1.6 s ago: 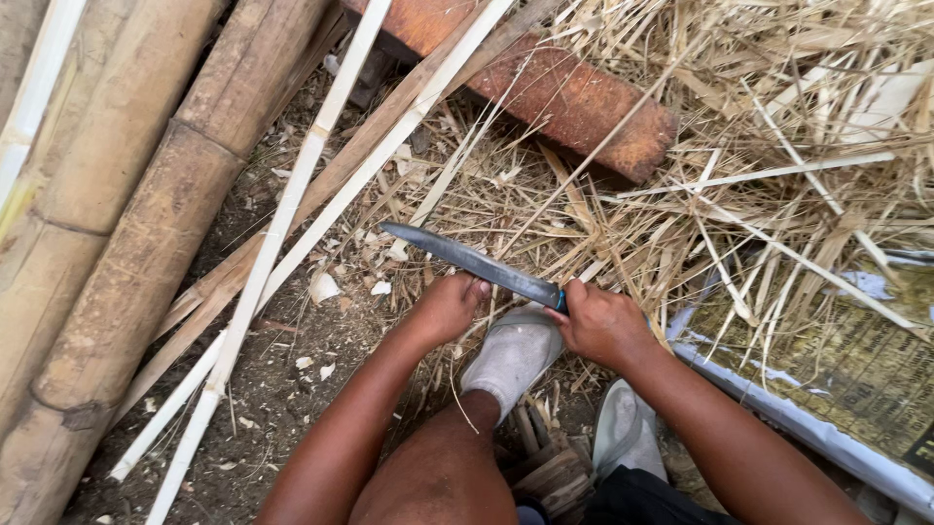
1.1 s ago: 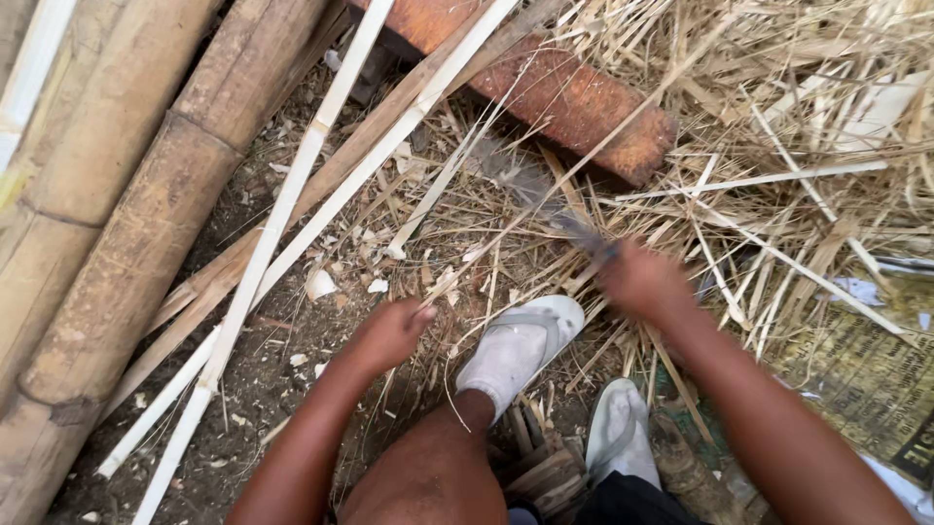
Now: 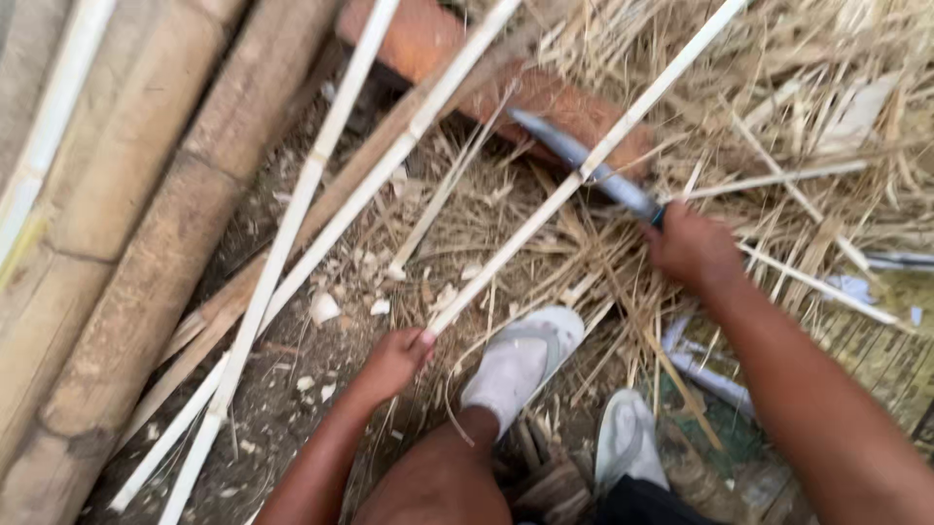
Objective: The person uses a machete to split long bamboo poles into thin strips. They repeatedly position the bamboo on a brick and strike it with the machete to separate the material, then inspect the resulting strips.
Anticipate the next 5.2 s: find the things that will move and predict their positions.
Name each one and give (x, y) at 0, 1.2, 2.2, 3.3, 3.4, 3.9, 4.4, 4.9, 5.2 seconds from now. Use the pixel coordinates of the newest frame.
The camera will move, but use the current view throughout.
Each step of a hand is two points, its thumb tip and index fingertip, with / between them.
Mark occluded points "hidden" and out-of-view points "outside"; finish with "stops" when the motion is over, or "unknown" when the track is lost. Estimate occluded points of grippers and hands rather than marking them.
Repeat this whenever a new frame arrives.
machete with dark handle: (601, 175) (653, 162) (670, 122) (551, 243) (616, 188) (538, 237) (722, 133) (693, 130) (519, 261)
thin bamboo strip with tan back: (540, 216) (497, 246) (476, 247) (500, 229) (479, 237) (498, 233) (473, 258) (475, 272) (473, 269)
left hand: (432, 334)/(429, 354) (395, 352)/(398, 369) (363, 344)/(361, 367) (395, 321)/(381, 331) (370, 338)/(355, 348) (435, 296)/(421, 302) (369, 345)/(362, 348) (396, 350)/(388, 372) (406, 330)/(397, 343)
right hand: (619, 246)/(648, 251) (675, 222)/(696, 226) (691, 193)/(722, 205) (609, 268)/(640, 273) (661, 233)/(688, 245) (590, 296)/(608, 288) (719, 209)/(746, 228) (684, 209)/(705, 230) (575, 297)/(600, 302)

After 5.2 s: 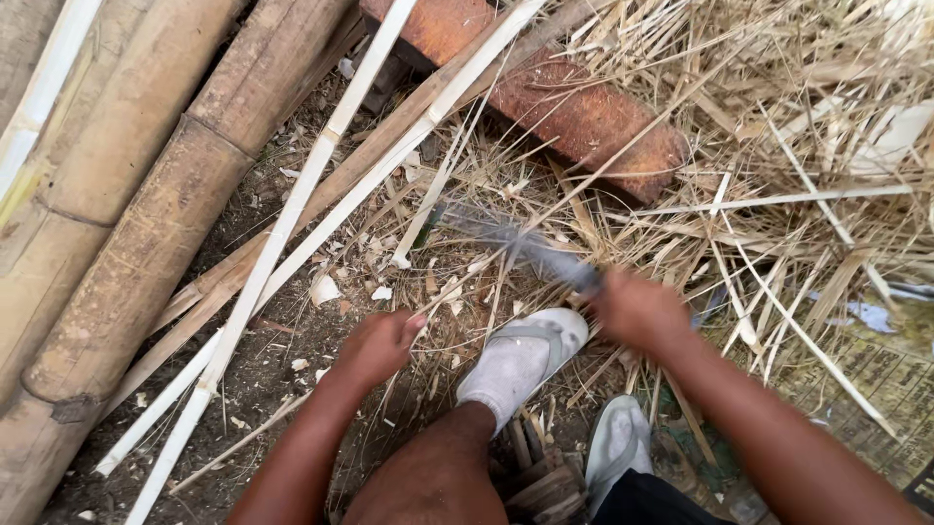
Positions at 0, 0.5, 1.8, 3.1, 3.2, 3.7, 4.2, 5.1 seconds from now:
machete with dark handle: (537, 254) (702, 161) (644, 168) (687, 133) (651, 153) (531, 281) (757, 129) (504, 305)
thin bamboo strip with tan back: (489, 260) (506, 247) (454, 318) (441, 300) (441, 300) (454, 287) (445, 300) (447, 308)
left hand: (419, 318)/(409, 331) (448, 291)/(440, 303) (416, 341)/(408, 368) (394, 344)/(394, 350) (391, 350)/(392, 355) (421, 319)/(419, 324) (421, 332)/(407, 329) (447, 316)/(434, 339)
right hand: (593, 294)/(618, 300) (710, 234)/(731, 256) (682, 217)/(717, 224) (708, 200)/(731, 225) (684, 222)/(706, 245) (586, 319)/(611, 336) (764, 210)/(773, 243) (567, 335)/(599, 328)

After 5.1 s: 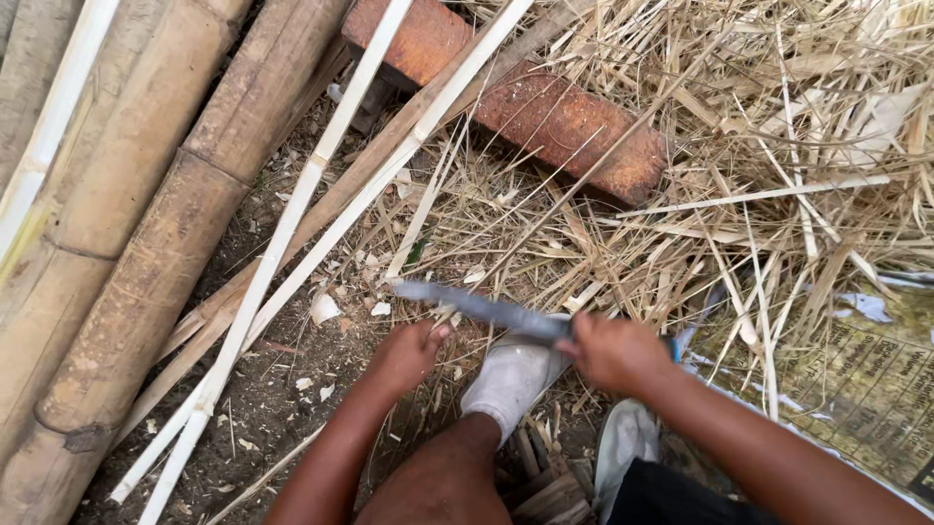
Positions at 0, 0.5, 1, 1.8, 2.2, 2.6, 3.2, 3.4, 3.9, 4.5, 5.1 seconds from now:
machete with dark handle: (499, 314) (611, 211) (689, 234) (653, 323) (673, 336) (669, 274) (597, 237) (603, 244) (661, 260) (596, 231) (610, 201)
thin bamboo strip with tan back: (445, 321) (435, 317) (422, 303) hidden hidden hidden hidden hidden hidden hidden hidden
left hand: (445, 329)/(434, 352) (420, 343)/(405, 368) (412, 320)/(411, 327) unknown
right hand: (563, 338)/(595, 329) (688, 210)/(721, 205) (671, 315)/(673, 302) (629, 445)/(650, 409) (640, 454)/(652, 407) (623, 402)/(628, 376) (570, 309)/(579, 297) (576, 300)/(590, 303) (618, 367)/(628, 343) (565, 297)/(582, 293) (571, 294)/(583, 291)

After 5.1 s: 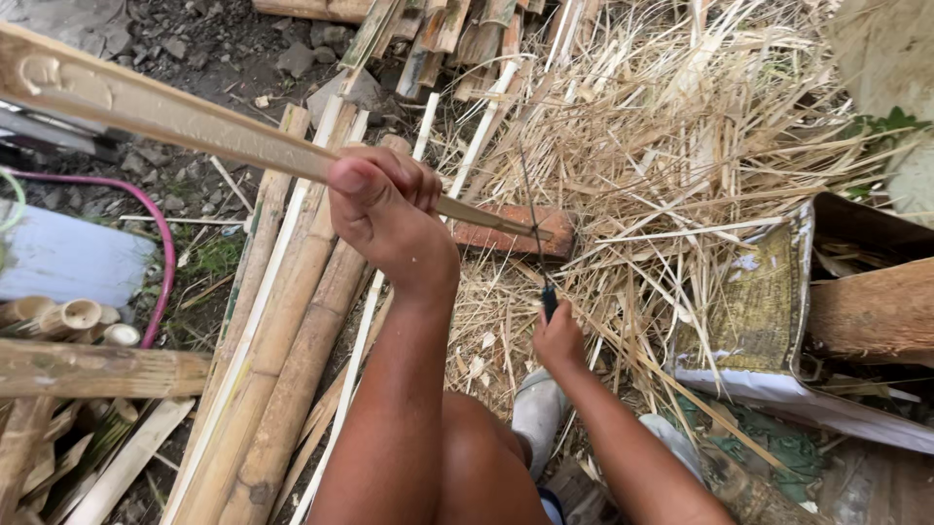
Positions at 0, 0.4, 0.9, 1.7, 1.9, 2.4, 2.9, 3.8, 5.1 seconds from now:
machete with dark handle: (537, 241) (552, 275) (497, 243) (567, 274) (543, 257) (509, 213) (498, 223) (558, 259) (566, 250)
thin bamboo strip with tan back: (328, 168) (328, 153) (364, 157) (369, 134) (390, 134) (407, 137) (387, 145) (273, 277) (312, 333)
pale thin bamboo strip: (374, 292) (374, 292) (374, 292) (374, 292) (374, 292) (374, 292) (374, 292) (374, 292) (339, 305)
left hand: (341, 176)/(393, 179) (321, 174)/(376, 185) (369, 210)/(427, 210) (362, 173)/(423, 171) (404, 173)/(448, 181) (420, 175)/(452, 182) (406, 157)/(428, 162) (308, 266)/(320, 254) (350, 365)/(342, 356)
right hand: (538, 310)/(553, 307) (556, 337)/(573, 334) (515, 353)/(524, 356) (574, 341)/(590, 323) (560, 340)/(570, 320) (537, 332)/(546, 321) (523, 341)/(538, 334) (577, 320)/(595, 309) (581, 329)/(601, 324)

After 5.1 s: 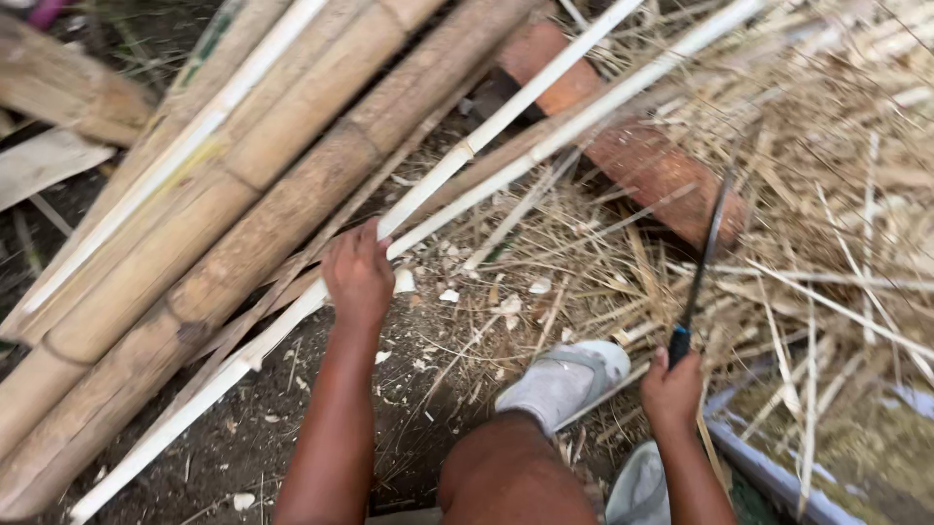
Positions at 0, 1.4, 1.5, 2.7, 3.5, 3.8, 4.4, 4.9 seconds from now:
machete with dark handle: (705, 262) (724, 266) (629, 323) (634, 293) (766, 238) (704, 249) (638, 296) (831, 217)
pale thin bamboo strip: (438, 175) (711, 225) (719, 216) (726, 221) (733, 221) (723, 219) (727, 222) (715, 230)
left hand: (382, 241)/(377, 223) (509, 344)/(510, 363) (533, 345)/(534, 365) (557, 346)/(561, 360) (504, 371)/(492, 395) (527, 360)/(515, 384) (509, 353)/(502, 363) (463, 359)/(459, 365)
right hand: (660, 353)/(680, 359) (744, 365)/(774, 349) (705, 384)/(718, 364) (706, 369)/(711, 345) (769, 324)/(784, 331) (731, 348)/(740, 353) (699, 363)/(711, 371) (844, 313)/(868, 314)

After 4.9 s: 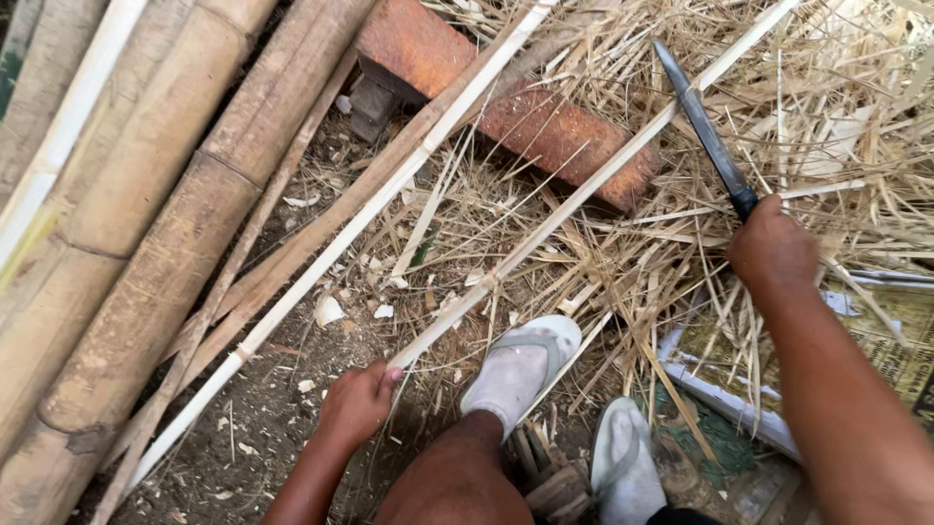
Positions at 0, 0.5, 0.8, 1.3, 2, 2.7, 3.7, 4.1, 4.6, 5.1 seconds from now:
machete with dark handle: (708, 134) (583, 187) (599, 193) (489, 307) (608, 163) (596, 158) (534, 241) (572, 198) (685, 121) (569, 176)
pale thin bamboo strip: (606, 172) (604, 165) (596, 168) (598, 143) (590, 150) (582, 160) (584, 168) (536, 198) (534, 214) (545, 206)
left hand: (392, 367)/(391, 373) (443, 328)/(430, 336) (398, 361)/(382, 365) (463, 315)/(446, 320) (405, 365)/(393, 374) (451, 336)/(445, 358) (456, 327)/(440, 329) (409, 361)/(391, 359) (363, 379)/(352, 377) (396, 358)/(383, 351)
right hand: (735, 225)/(756, 221) (638, 258)/(651, 257) (669, 253)/(682, 257) (600, 307)/(609, 302) (684, 238)/(697, 244) (648, 241)/(663, 238) (606, 277)/(623, 284) (638, 234)/(652, 241) (698, 215)/(720, 221) (617, 270)/(632, 271)

